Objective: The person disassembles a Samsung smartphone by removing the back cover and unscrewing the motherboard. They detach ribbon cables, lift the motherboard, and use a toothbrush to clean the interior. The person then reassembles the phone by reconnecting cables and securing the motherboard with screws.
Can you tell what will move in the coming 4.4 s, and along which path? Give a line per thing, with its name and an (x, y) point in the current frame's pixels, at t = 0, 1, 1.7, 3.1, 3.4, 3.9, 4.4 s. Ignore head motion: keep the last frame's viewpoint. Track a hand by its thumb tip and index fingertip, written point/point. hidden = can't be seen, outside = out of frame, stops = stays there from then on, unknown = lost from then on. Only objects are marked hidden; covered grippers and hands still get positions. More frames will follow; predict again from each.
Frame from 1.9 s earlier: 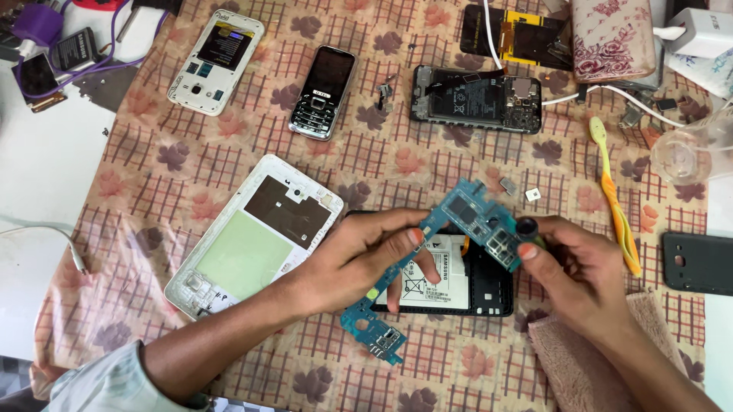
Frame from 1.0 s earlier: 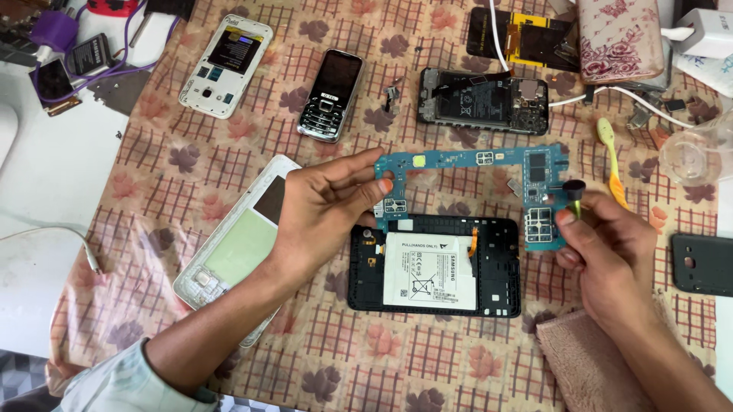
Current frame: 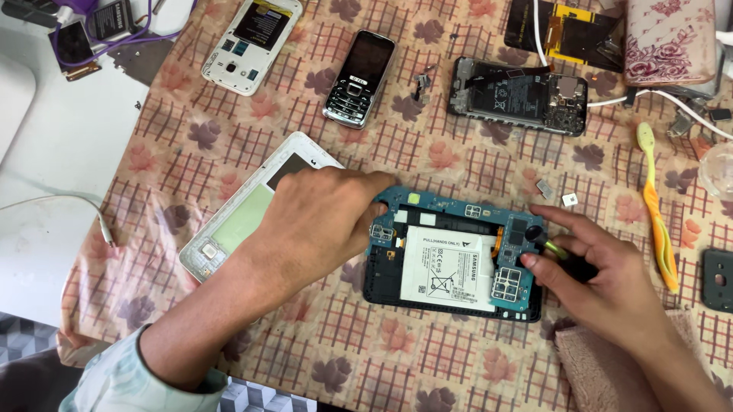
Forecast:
blue U-shaped motherboard: (464, 209) (465, 221) (474, 222) (492, 222) (491, 219) (491, 221) (540, 184)
black and green screwdriver: (561, 254) (560, 251) (582, 243) (581, 239) (581, 236) (576, 235) (669, 225)
left hand: (375, 209)/(382, 194) (393, 226)/(379, 219) (385, 264)/(383, 219) (478, 245)/(485, 232) (476, 244)/(470, 236) (456, 220)/(434, 227) (451, 213)/(468, 189)
right hand: (532, 264)/(535, 212) (531, 256)/(538, 222) (551, 265)/(552, 232) (543, 243)/(543, 230) (543, 240)/(543, 227) (542, 244)/(541, 226) (622, 217)/(619, 211)

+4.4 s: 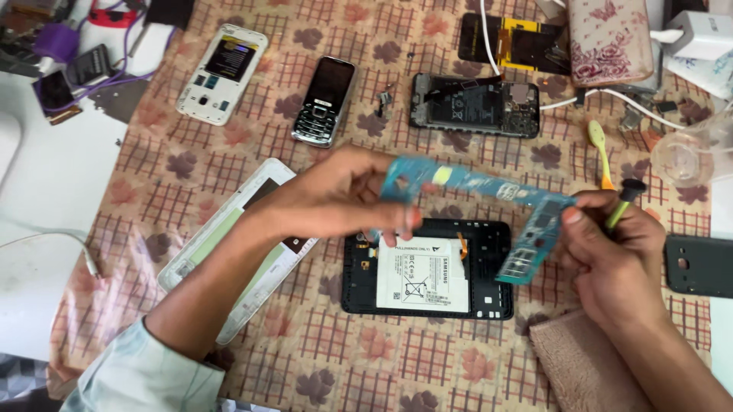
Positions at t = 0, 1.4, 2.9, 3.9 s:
blue U-shaped motherboard: (493, 188) (440, 166) (464, 169) (443, 189)
black and green screwdriver: (615, 217) (518, 326) (575, 233) (562, 243)
left hand: (408, 221)/(426, 198) (423, 214)/(455, 181) (378, 183)/(385, 153) (369, 199)/(384, 181)
right hand: (573, 214)/(570, 208) (487, 296)/(491, 270) (529, 229)/(545, 190) (511, 244)/(522, 223)

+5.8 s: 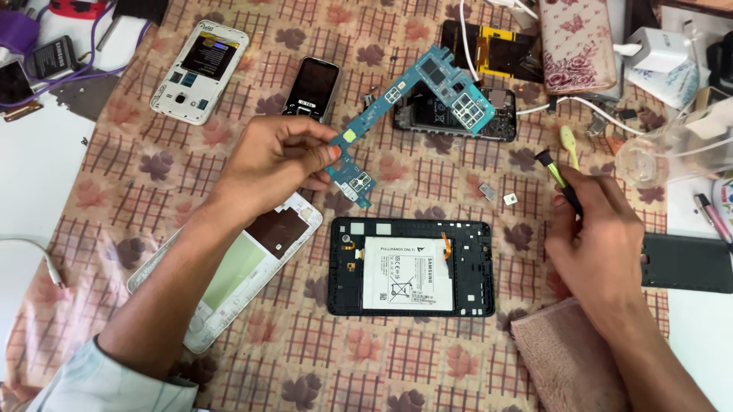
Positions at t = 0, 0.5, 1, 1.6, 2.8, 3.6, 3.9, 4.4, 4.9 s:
blue U-shaped motherboard: (387, 102) (345, 75) (355, 88) (359, 119) (362, 115) (362, 111) stops
yellow and orange toothbrush: (575, 167) (569, 181) (539, 187) (345, 269) (345, 279) (430, 285) (468, 291) (485, 299) (491, 253)
left hand: (330, 153)/(341, 145) (327, 156)/(330, 142) (340, 170)/(339, 146) (346, 201)/(345, 172) (350, 195)/(345, 168) stops
right hand: (565, 201)/(566, 172) (590, 190)/(593, 176) (567, 185)/(577, 183) (411, 275)/(380, 255) (420, 296)/(396, 256) (458, 324)/(469, 264) (505, 303)/(486, 258) (523, 329)/(510, 284) (541, 308)/(523, 254)

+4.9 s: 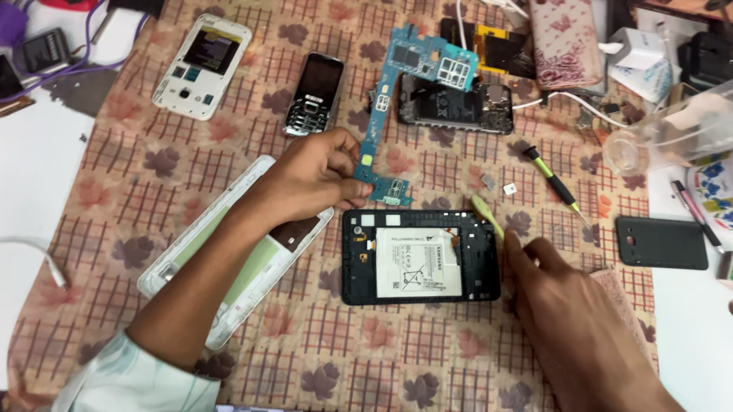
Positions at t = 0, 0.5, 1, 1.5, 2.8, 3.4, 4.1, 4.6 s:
blue U-shaped motherboard: (380, 111) (379, 112) (377, 111) (373, 115) (382, 117) (381, 117) (396, 111) (432, 174)
yellow and orange toothbrush: (506, 243) (513, 293) (518, 315) (506, 333) (407, 299) (461, 258) (536, 316) (528, 192)
left hand: (367, 189)/(362, 168) (365, 187)/(362, 166) (364, 188)/(363, 167) (360, 186)/(357, 168) (364, 192)/(358, 171) (365, 193)/(360, 171) (346, 174)/(366, 153) (352, 196)/(373, 186)
right hand: (538, 294)/(519, 246) (524, 327)/(513, 288) (532, 357)/(517, 322) (516, 368)/(509, 327) (446, 325)/(394, 285) (486, 294)/(467, 250) (557, 336)/(537, 294) (560, 191)/(529, 166)

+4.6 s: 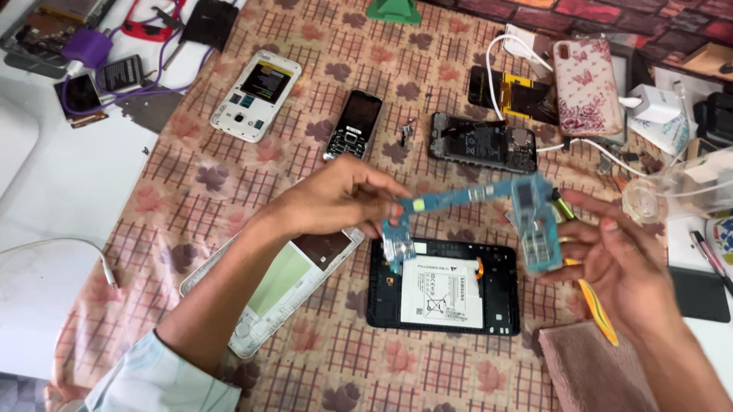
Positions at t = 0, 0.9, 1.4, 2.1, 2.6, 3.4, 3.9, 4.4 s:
blue U-shaped motherboard: (470, 195) (448, 230) (447, 239) (452, 244) (453, 246) (454, 242) stops
left hand: (393, 209)/(412, 201) (383, 232)/(390, 216) (383, 235)/(388, 223) (384, 257)/(393, 227) (378, 265)/(403, 224) (379, 278)/(402, 232) stops
right hand: (595, 221)/(564, 194) (511, 265)/(506, 228) (505, 274)/(497, 239) (509, 275)/(500, 246) (507, 278)/(500, 252) (508, 297)/(497, 249) (492, 275)/(496, 258) (488, 264)/(489, 248)

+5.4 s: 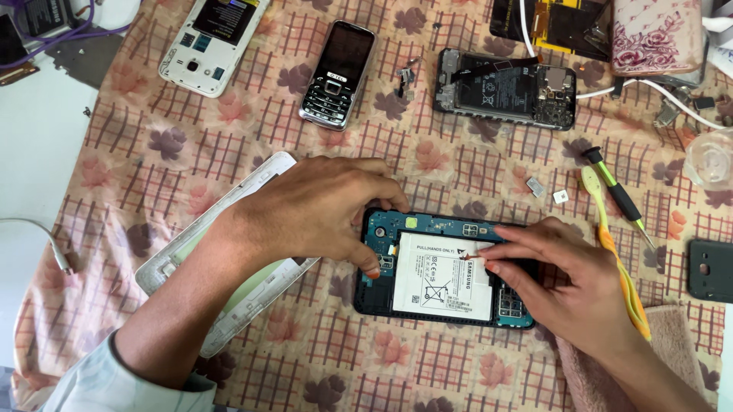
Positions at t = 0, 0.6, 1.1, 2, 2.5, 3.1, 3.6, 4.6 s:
right hand: (497, 265)/(500, 227) (486, 269)/(473, 227) (486, 251)/(473, 229) (485, 265)/(477, 246) (496, 258)/(491, 238) (497, 260)/(503, 236) (494, 253)/(504, 238) (501, 252)/(499, 237)

